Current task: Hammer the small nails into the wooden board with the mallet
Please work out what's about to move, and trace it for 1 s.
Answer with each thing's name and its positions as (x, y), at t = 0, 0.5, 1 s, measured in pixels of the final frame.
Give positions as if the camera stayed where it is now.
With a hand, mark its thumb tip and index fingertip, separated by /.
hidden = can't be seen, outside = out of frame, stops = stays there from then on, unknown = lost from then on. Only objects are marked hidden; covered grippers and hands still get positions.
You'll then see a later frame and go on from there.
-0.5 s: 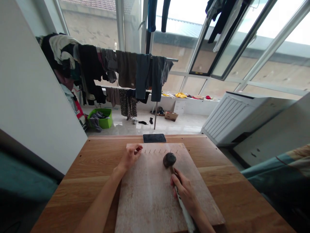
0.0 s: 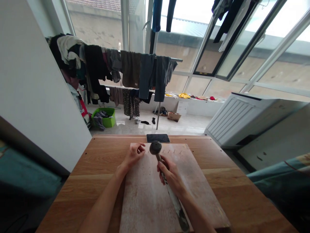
black rubber mallet with white handle: (168, 183) (159, 179) (176, 192)
right hand: (158, 161)/(154, 159) (149, 158)/(147, 157) (179, 179)/(174, 183)

